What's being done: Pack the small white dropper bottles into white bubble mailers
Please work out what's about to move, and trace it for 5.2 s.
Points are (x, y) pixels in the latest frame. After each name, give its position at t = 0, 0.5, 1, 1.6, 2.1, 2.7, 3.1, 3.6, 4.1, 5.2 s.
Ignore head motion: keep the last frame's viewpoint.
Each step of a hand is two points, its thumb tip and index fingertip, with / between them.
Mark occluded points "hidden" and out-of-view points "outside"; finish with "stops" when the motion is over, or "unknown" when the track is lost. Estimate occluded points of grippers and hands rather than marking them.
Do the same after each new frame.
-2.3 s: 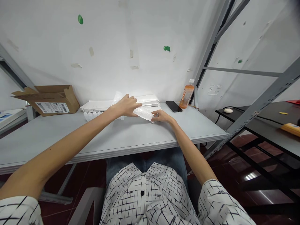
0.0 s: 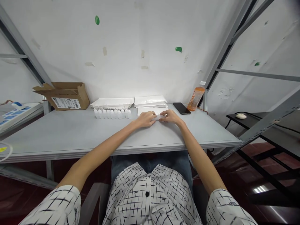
small white dropper bottle: (156, 118) (153, 119) (150, 113) (151, 115) (152, 115) (148, 119) (123, 123) (90, 118) (92, 117) (92, 117)
small white dropper bottle: (160, 117) (162, 112) (163, 111) (156, 115) (155, 115) (152, 119) (127, 122) (95, 118) (97, 116) (98, 117)
left hand: (154, 121)/(156, 118) (150, 121)/(150, 121) (151, 116)/(152, 113) (154, 119)/(153, 116) (154, 121)/(152, 121) (153, 125)/(144, 124) (129, 128)/(126, 127) (98, 123)/(96, 121) (98, 121)/(89, 121) (97, 121)/(90, 121)
right hand: (159, 120)/(159, 118) (161, 109)/(163, 112) (161, 111)/(165, 111) (154, 118)/(158, 118) (153, 119)/(156, 121) (154, 124)/(154, 124) stops

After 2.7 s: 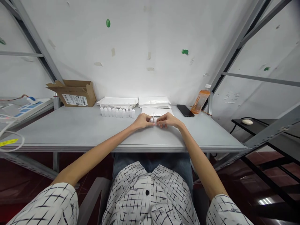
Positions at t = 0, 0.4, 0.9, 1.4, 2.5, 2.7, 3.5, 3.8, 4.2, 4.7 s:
white bubble mailer: (156, 112) (156, 112) (156, 112) (156, 112) (156, 112) (156, 112) (155, 112) (156, 111) (161, 105) (163, 105)
small white dropper bottle: (152, 119) (128, 121) (96, 116) (99, 114) stops
small white dropper bottle: (155, 119) (131, 121) (101, 115) (103, 114) stops
left hand: (156, 125)/(148, 124) (133, 127)/(130, 126) (103, 120)/(102, 118) (104, 119)/(95, 118) (103, 119)/(97, 118) (101, 117)/(99, 115) (124, 98)/(123, 99) (150, 112)/(147, 114) (152, 119)/(151, 120) (151, 118)/(153, 111)
right hand: (158, 124)/(157, 125) (157, 124)/(157, 125) (157, 124)/(157, 125) (156, 124)/(157, 125) (157, 124)/(157, 125) (157, 124)/(157, 125) (169, 116)/(165, 111) (170, 116)/(166, 112) (173, 108)/(173, 107) (178, 106)/(178, 103)

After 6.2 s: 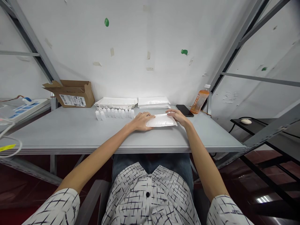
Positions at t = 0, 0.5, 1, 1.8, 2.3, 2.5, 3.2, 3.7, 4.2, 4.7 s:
white bubble mailer: (159, 121) (159, 121) (160, 121) (158, 120) (154, 113) stops
left hand: (153, 128)/(155, 117) (152, 127)/(153, 118) (153, 128)/(154, 119) (152, 124)/(153, 117) (149, 115)/(151, 110) (149, 115)/(150, 111) (148, 110)/(149, 109) (149, 107)/(150, 108) (146, 107)/(149, 107) (147, 107)/(150, 107)
right hand: (168, 115)/(166, 113) (172, 118)/(170, 114) (173, 117)/(169, 116) (170, 119)/(168, 118) (167, 119)/(166, 118) (168, 119)/(166, 119) (164, 121)/(163, 118) (165, 122)/(162, 119) (162, 122)/(161, 116) (163, 121)/(162, 120)

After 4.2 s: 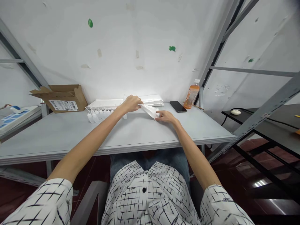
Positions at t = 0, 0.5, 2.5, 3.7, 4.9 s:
white bubble mailer: (146, 109) (147, 110) (110, 101) stops
small white dropper bottle: hidden hidden (149, 114) (155, 116) (152, 115)
left hand: (139, 105)/(142, 106) (139, 106)/(142, 106) (112, 97)/(109, 97) (151, 118)/(154, 116) (154, 119)/(154, 118)

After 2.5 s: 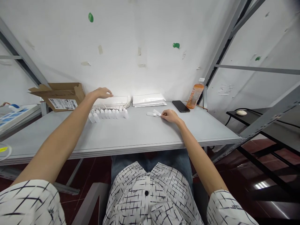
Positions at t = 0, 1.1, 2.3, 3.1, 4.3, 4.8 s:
small white dropper bottle: (151, 114) (157, 116) (155, 115) stops
small white dropper bottle: (157, 112) hidden (159, 119) stops
left hand: (113, 96)/(111, 96) (154, 118)/(157, 116) (157, 119)/(156, 118) stops

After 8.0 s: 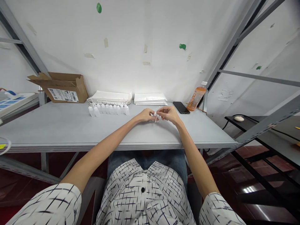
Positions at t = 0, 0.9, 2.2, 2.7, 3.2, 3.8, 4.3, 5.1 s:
white bubble mailer: (150, 97) (150, 97) (150, 97) (150, 97) (150, 97) (150, 97) (150, 97) (162, 94)
small white dropper bottle: (155, 114) (153, 116) (101, 112) stops
small white dropper bottle: (159, 117) (158, 118) (111, 113) (108, 113) (105, 113) stops
left hand: (159, 120)/(156, 120) (154, 120)/(152, 120) (104, 116)/(98, 120) (102, 115)/(98, 119) (102, 117)/(98, 120) (111, 110)/(107, 116) (150, 118)/(149, 118) (147, 115)/(147, 116)
right hand: (156, 113)/(157, 114) (157, 116)/(157, 114) (112, 115)/(112, 114) (107, 113)/(107, 113) (105, 114)/(105, 114) (134, 96)/(133, 100) (164, 102)/(164, 96) (173, 95)/(173, 99)

